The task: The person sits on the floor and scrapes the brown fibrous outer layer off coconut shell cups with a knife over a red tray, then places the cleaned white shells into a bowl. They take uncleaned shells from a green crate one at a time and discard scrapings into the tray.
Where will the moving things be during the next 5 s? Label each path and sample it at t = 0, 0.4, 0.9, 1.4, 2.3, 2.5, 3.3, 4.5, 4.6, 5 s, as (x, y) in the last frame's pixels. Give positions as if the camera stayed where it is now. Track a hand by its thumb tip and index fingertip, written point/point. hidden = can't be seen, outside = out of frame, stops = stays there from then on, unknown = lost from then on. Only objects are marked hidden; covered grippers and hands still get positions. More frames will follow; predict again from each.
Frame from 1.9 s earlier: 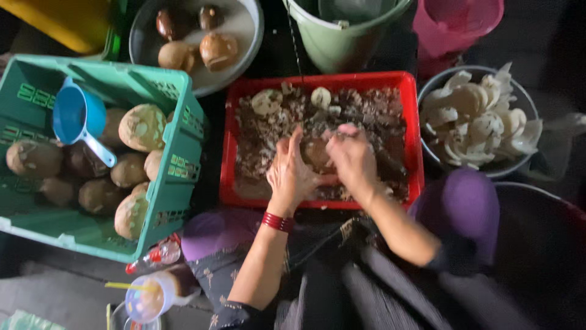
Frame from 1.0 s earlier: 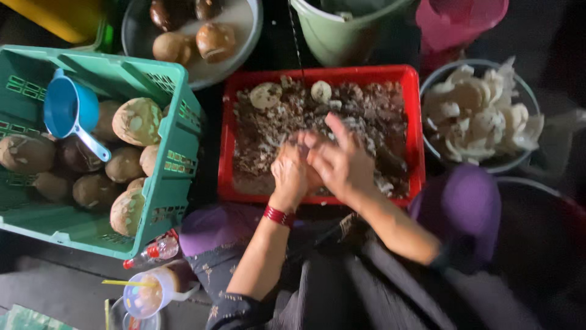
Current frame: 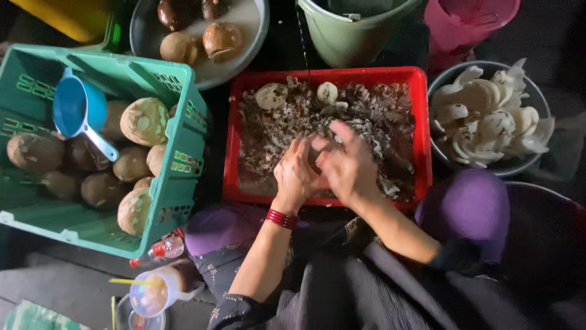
coconut with brown skin and white flesh: (314, 161) (322, 154) (318, 162) (317, 159) (315, 158) (323, 156) (329, 161) (320, 157) (326, 161) (327, 161)
small black-handled peeling knife: (326, 143) (343, 133) (319, 146) (299, 159) (296, 157) (324, 121) (333, 129) (348, 130) (329, 133) (334, 135)
left hand: (333, 165)/(320, 136) (335, 174)/(313, 130) (335, 164)/(321, 131) (332, 164)/(316, 129) (329, 158)/(312, 130) (339, 175)/(316, 136) (337, 179)/(324, 139) (340, 174)/(317, 138) (337, 178)/(319, 141) (337, 181)/(321, 141)
right hand: (326, 158)/(323, 151) (335, 147)/(332, 147) (327, 152)/(327, 147) (330, 155)/(329, 151) (326, 159)/(324, 150) (323, 135)/(316, 132) (339, 135)/(333, 135) (327, 144)/(325, 141) (328, 137)/(324, 136) (338, 133)/(332, 136)

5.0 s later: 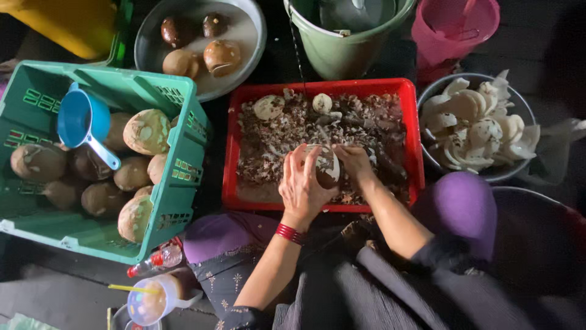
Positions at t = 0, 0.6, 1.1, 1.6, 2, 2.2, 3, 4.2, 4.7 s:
small black-handled peeling knife: (330, 142) (330, 138) (333, 130) (288, 162) (316, 147) (333, 125) (329, 125) (315, 130) (331, 126)
left hand: (333, 185)/(317, 147) (328, 175)/(311, 143) (337, 185)/(306, 141) (320, 165)/(307, 137) (335, 177)/(310, 141) (330, 185)/(312, 148) (332, 195)/(306, 139) (330, 181)/(311, 142) (329, 190)/(301, 139)
right hand: (333, 140)/(328, 143) (315, 148)/(314, 146) (337, 143)/(331, 140) (315, 158)/(318, 156) (325, 149)/(323, 141) (335, 142)/(330, 139) (334, 142)/(325, 143) (320, 143)/(317, 142) (336, 141)/(329, 143)

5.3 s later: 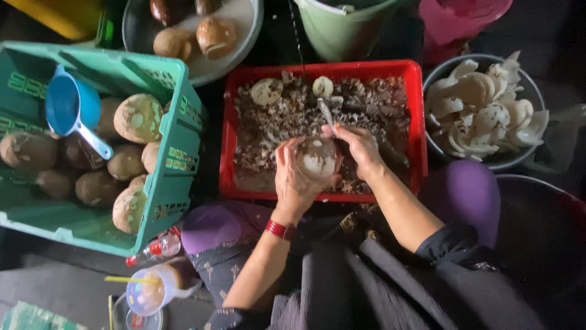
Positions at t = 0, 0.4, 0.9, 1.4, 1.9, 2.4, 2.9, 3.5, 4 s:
small black-handled peeling knife: (327, 116) (323, 115) (322, 132) (292, 147) (304, 147) (331, 129) (320, 129) (325, 122) (316, 122)
left hand: (338, 179)/(303, 138) (318, 164)/(310, 136) (327, 169)/(309, 136) (329, 170)/(312, 136) (327, 161)/(303, 126) (332, 171)/(306, 130) (317, 162)/(307, 120) (330, 185)/(302, 131) (328, 176)/(307, 136)
right hand: (338, 129)/(329, 130) (324, 137)/(321, 137) (322, 139)/(318, 138) (323, 149)/(321, 144) (327, 145)/(324, 138) (322, 141)/(318, 137) (328, 133)/(322, 131) (337, 131)/(326, 133) (324, 131)/(315, 132)

